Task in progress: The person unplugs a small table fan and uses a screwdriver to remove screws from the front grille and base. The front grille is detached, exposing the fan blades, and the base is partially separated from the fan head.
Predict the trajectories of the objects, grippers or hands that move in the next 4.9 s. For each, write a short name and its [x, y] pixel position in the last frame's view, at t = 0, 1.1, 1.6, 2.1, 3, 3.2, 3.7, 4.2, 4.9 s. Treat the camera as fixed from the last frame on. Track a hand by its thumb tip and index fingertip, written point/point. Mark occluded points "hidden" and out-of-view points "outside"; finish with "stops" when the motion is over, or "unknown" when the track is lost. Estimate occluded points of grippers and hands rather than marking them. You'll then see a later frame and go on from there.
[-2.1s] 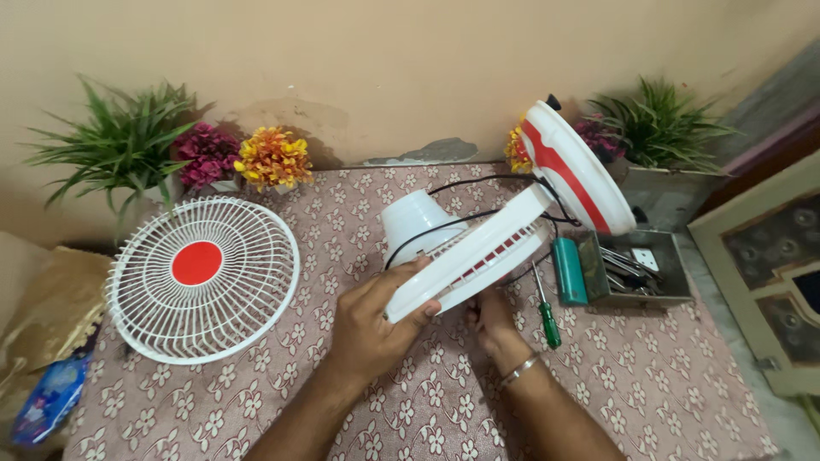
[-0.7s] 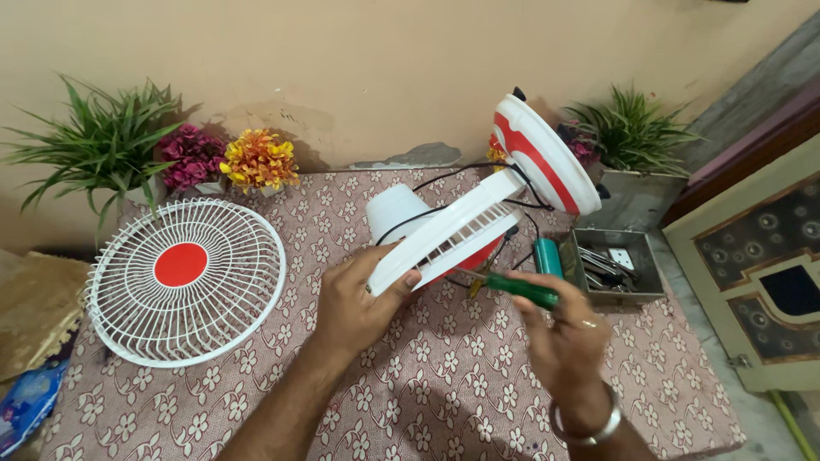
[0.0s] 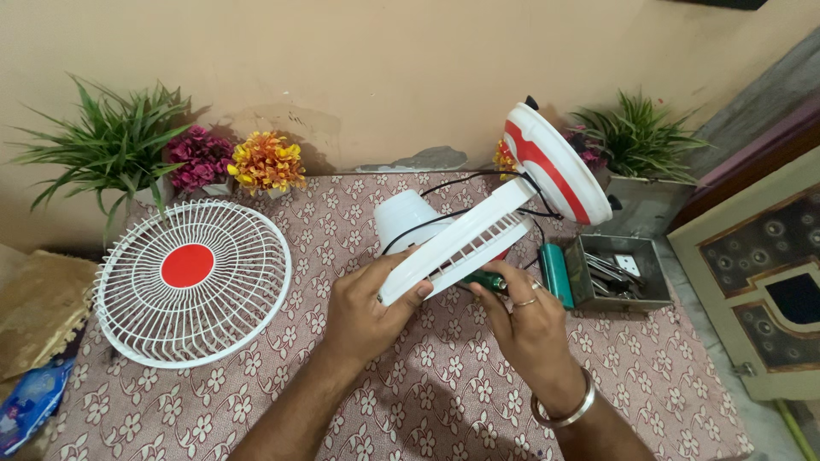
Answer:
green-handled screwdriver: [479, 278] [475, 279] [482, 279] [478, 283] [483, 280] [485, 285] [472, 289] [510, 290] [491, 282]
left hand: [428, 285]/[415, 248] [430, 281]/[418, 246] [436, 286]/[423, 247] [435, 285]/[422, 250] [433, 286]/[421, 250] [437, 288]/[425, 249] [435, 284]/[424, 248] [404, 274]/[395, 255] [430, 284]/[421, 249]
right hand: [476, 288]/[486, 269] [468, 285]/[469, 265] [468, 280]/[478, 265] [461, 281]/[467, 270] [467, 282]/[470, 268] [467, 281]/[480, 272] [454, 287]/[465, 273] [492, 289]/[498, 279] [456, 286]/[467, 266]

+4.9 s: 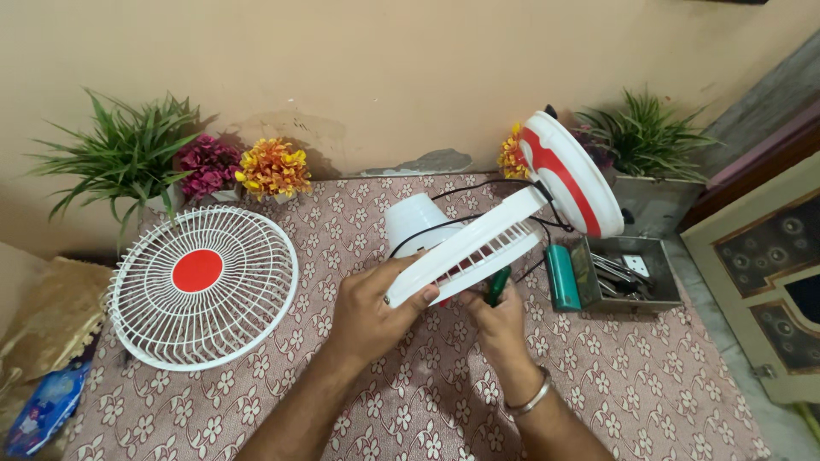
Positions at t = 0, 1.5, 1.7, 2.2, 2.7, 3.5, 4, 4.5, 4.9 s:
white and red table fan: [483, 230] [498, 249] [500, 246] [497, 242] [502, 250] [499, 239] [488, 227] stops
green-handled screwdriver: [497, 284] [471, 317] [447, 327] [461, 325] [452, 329] [442, 321] [436, 317] [477, 351] [488, 310]
left hand: [434, 289]/[425, 254] [466, 289]/[448, 268] [469, 288]/[451, 266] [463, 284]/[444, 266] [470, 295]/[451, 273] [471, 283]/[448, 269] [458, 269]/[440, 254] [470, 272]/[445, 265] [470, 275]/[451, 258]
right hand: [462, 290]/[473, 269] [446, 307]/[459, 283] [424, 314]/[432, 293] [437, 313]/[455, 295] [433, 316]/[444, 291] [434, 315]/[443, 293] [440, 318]/[447, 281] [453, 331]/[471, 315] [455, 306]/[481, 283]

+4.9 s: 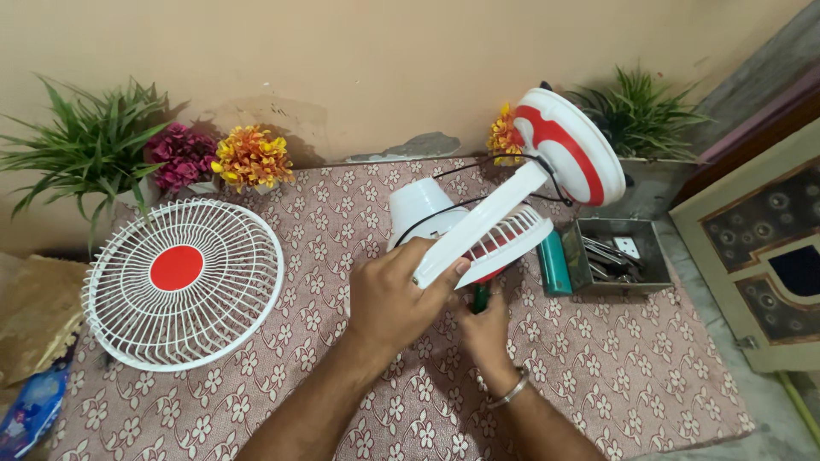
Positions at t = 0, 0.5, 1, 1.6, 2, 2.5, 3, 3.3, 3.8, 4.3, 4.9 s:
green-handled screwdriver: [480, 297] [466, 304] [464, 302] [464, 298] [493, 321] [512, 288] [509, 278] [504, 281] [491, 282] [484, 276] [483, 282]
left hand: [463, 263]/[443, 246] [468, 276]/[450, 251] [465, 273]/[445, 252] [464, 268]/[443, 249] [467, 264]/[444, 248] [465, 264]/[442, 249] [467, 266]/[443, 251] [466, 264]/[443, 248] [463, 260]/[445, 243] [489, 312]/[485, 252] [479, 300]/[490, 267]
right hand: [447, 294]/[473, 270] [441, 286]/[452, 276] [445, 292]/[453, 279] [447, 284]/[450, 282] [490, 318]/[482, 313] [504, 295]/[519, 277] [493, 282]/[509, 260] [487, 283]/[503, 267] [470, 279]/[492, 263] [468, 288]/[487, 264] [473, 285]/[488, 265]

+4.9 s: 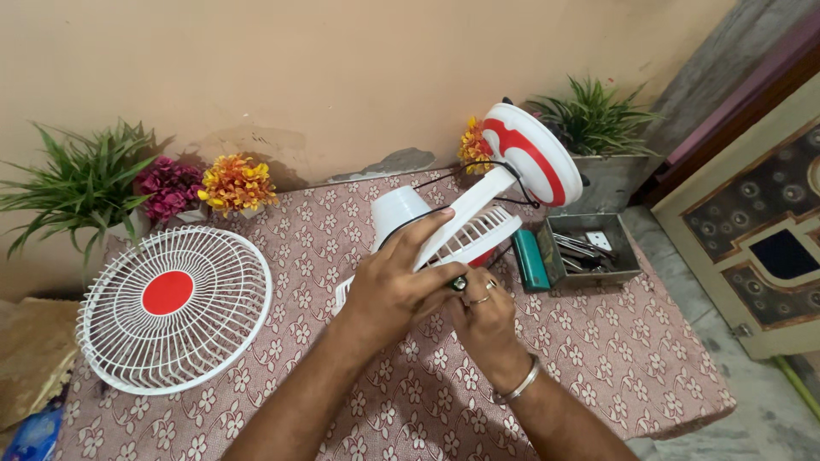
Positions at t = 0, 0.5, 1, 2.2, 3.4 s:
green-handled screwdriver: [457, 283] [452, 289] [458, 291] [448, 286] [493, 271]
left hand: [453, 299]/[458, 266] [446, 303]/[454, 274] [450, 299]/[459, 278] [412, 293]/[409, 242] [413, 292]/[412, 246]
right hand: [451, 288]/[463, 267] [504, 301]/[498, 288] [397, 347]/[413, 213] [456, 304]/[459, 279] [496, 279]/[509, 257]

